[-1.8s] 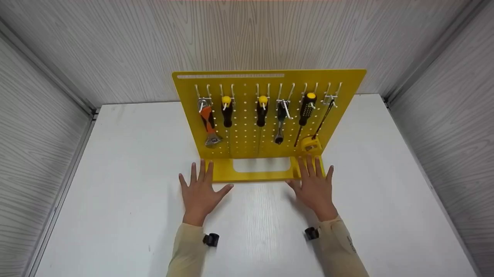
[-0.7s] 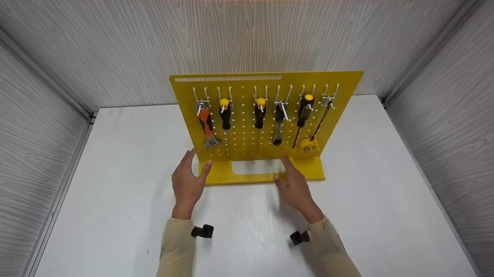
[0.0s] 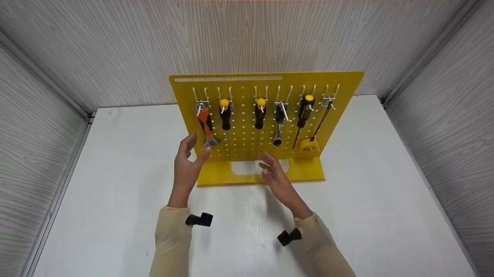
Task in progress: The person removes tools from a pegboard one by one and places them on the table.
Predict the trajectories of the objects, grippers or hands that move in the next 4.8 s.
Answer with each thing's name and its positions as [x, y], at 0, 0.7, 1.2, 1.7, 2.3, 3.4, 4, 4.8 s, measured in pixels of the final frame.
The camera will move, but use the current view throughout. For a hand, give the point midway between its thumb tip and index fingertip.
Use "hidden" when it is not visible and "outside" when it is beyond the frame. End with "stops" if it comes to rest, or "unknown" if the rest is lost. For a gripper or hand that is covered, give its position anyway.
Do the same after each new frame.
orange and black adjustable wrench: [207, 126] [207, 126] [207, 127] [209, 129] [211, 134] [214, 141] stops
left hand: [200, 137] [202, 125] [204, 123] [205, 122] [207, 126] [209, 131] [206, 125] [204, 123]
right hand: [259, 157] [235, 167] [227, 169] [225, 161] [223, 160] [224, 166] [224, 170] [226, 171]

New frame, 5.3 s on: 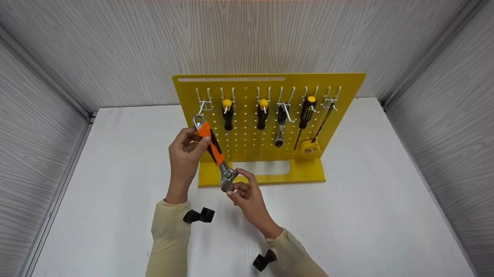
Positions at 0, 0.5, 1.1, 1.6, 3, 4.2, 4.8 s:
orange and black adjustable wrench: [215, 152] [215, 159] [216, 162] [219, 165] [227, 177] [230, 185] [230, 191]
left hand: [205, 130] [201, 138] [197, 146] [196, 154] [198, 174] [200, 182] [198, 191]
right hand: [229, 176] [233, 179] [236, 178] [244, 174] [253, 180] [254, 185] [254, 190]

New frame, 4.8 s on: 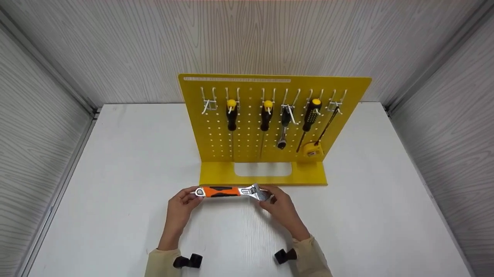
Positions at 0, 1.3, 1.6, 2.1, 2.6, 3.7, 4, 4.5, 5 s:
left hand: [198, 190] [199, 193] [198, 193] [199, 193] [197, 194] [199, 173] [204, 164] [214, 148] [221, 136]
right hand: [255, 191] [256, 198] [255, 197] [256, 199] [256, 199] [260, 182] [256, 179] [246, 168] [240, 162]

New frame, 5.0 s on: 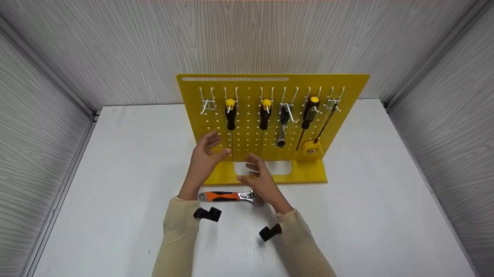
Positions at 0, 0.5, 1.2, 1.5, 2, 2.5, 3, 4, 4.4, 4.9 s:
black and yellow screwdriver: [232, 129] [232, 129] [236, 132] [236, 133] [236, 134] [236, 135] [235, 139] [237, 148] stops
left hand: [221, 136] [228, 130] [233, 134] [233, 132] [233, 125] [232, 125] [231, 128] [231, 136] [231, 135] [226, 138]
right hand: [240, 161] [239, 159] [238, 162] [240, 165] [240, 170] [240, 170] [240, 173] [241, 177] [247, 177] [260, 174]

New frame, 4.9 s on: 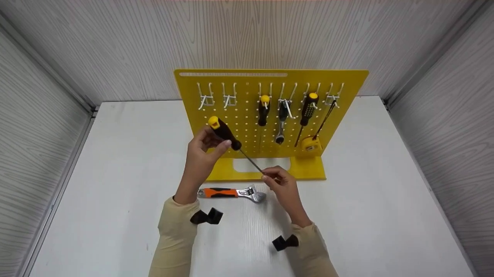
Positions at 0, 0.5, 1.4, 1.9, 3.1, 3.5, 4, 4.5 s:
black and yellow screwdriver: [237, 146] [240, 149] [264, 163] [280, 171] [292, 182] [293, 183] [296, 186] [296, 188]
left hand: [224, 134] [222, 137] [237, 156] [250, 167] [265, 179] [265, 182] [269, 185] [269, 187]
right hand: [259, 170] [273, 168] [305, 168] [320, 170] [328, 177] [326, 178] [332, 180] [331, 182]

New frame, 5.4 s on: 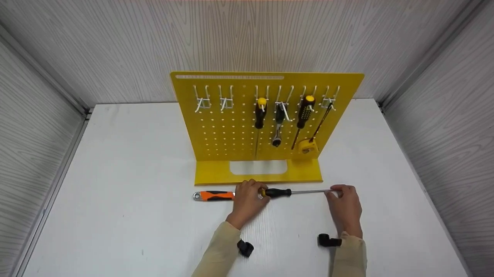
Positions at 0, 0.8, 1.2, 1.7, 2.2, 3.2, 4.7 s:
left hand: [265, 189] [262, 184] [260, 180] [256, 172] [254, 157] [254, 131] [259, 131]
right hand: [325, 186] [328, 183] [325, 181] [312, 177] [302, 176] [290, 176] [266, 172]

